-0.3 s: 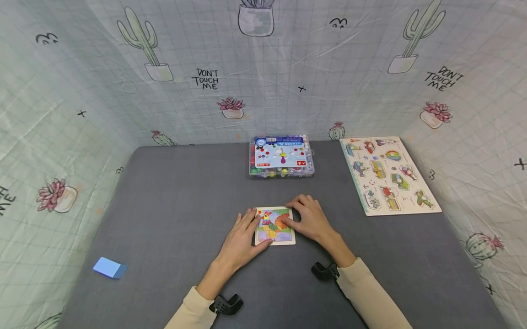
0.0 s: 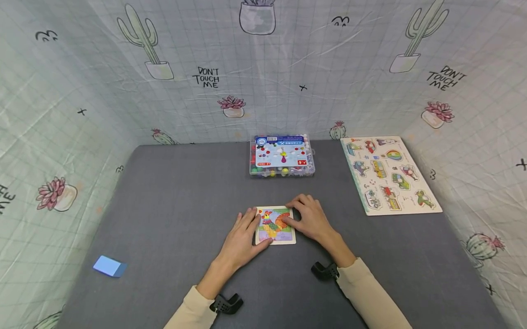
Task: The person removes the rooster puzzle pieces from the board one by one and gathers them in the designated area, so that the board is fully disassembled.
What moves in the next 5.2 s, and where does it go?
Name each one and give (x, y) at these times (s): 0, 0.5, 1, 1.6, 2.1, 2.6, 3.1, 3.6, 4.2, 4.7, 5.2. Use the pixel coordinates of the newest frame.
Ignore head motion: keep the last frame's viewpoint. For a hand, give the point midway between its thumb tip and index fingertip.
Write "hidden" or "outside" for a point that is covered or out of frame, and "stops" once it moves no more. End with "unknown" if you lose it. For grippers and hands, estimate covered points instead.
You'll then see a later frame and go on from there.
green and orange jigsaw corner piece: (284, 214) (284, 214) (284, 214) (284, 214) (285, 211) (295, 202) (308, 195) (324, 189) (336, 189) (344, 190) (344, 190)
right hand: (283, 215) (283, 216) (283, 215) (284, 214) (286, 210) (297, 201) (311, 193) (327, 188) (341, 188) (347, 190) (344, 192)

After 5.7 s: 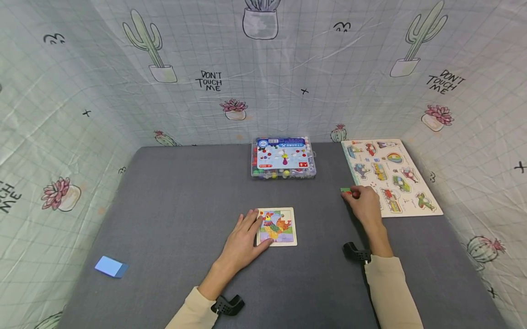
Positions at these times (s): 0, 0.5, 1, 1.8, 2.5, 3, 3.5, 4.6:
right hand: (347, 193) (339, 188) (318, 192) (288, 209) (280, 217) stops

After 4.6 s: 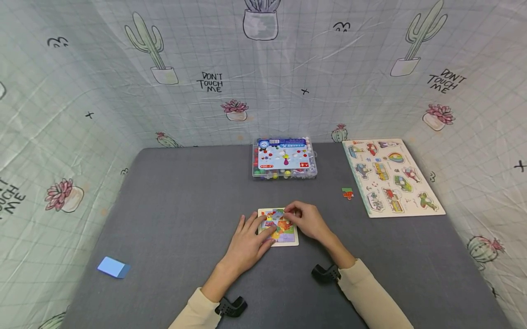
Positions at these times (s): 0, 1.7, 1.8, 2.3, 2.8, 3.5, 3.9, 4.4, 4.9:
light blue and green jigsaw edge piece: (278, 214) (328, 191) stops
right hand: (283, 215) (334, 189) (336, 189) (338, 192) (335, 194) (333, 192) (324, 190) (306, 191) (285, 202)

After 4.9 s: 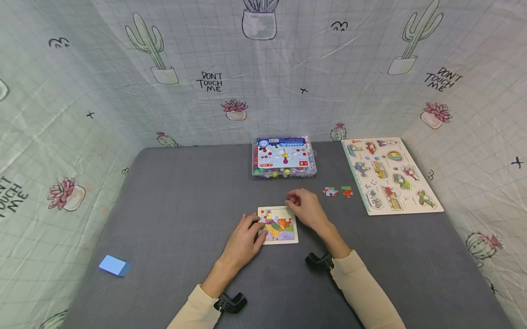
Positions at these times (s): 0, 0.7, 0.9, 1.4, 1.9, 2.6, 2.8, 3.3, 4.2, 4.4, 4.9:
rooster head jigsaw corner piece: (266, 215) (266, 215) (266, 215) (266, 215) (266, 214) (266, 214) (266, 214) (268, 213) (278, 204) (284, 199) (302, 192)
right hand: (284, 201) (270, 216) (268, 219) (268, 220) (268, 219) (267, 215) (266, 215) (267, 214) (278, 202) (286, 197) (305, 190)

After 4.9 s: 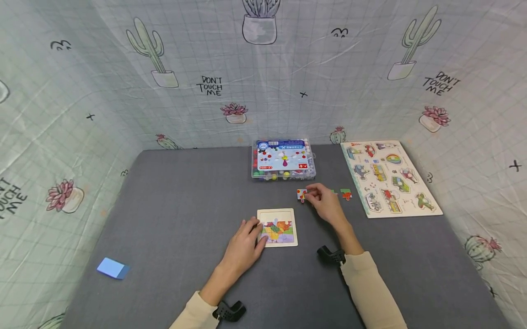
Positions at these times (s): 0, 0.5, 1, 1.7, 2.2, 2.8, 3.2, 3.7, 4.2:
rooster head jigsaw corner piece: (301, 195) (311, 195) stops
right hand: (305, 193) (314, 192) (313, 194) (312, 194) (310, 192) (306, 203) (299, 215) (288, 226) (287, 227)

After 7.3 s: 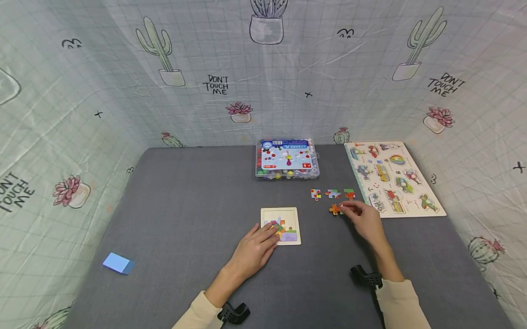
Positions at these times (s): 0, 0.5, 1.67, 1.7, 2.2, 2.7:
orange rooster tail jigsaw edge piece: (336, 209) (348, 208) (351, 209) (351, 209) (354, 207) hidden
right hand: (341, 207) (355, 206) (353, 211) (353, 211) (351, 207) (332, 199)

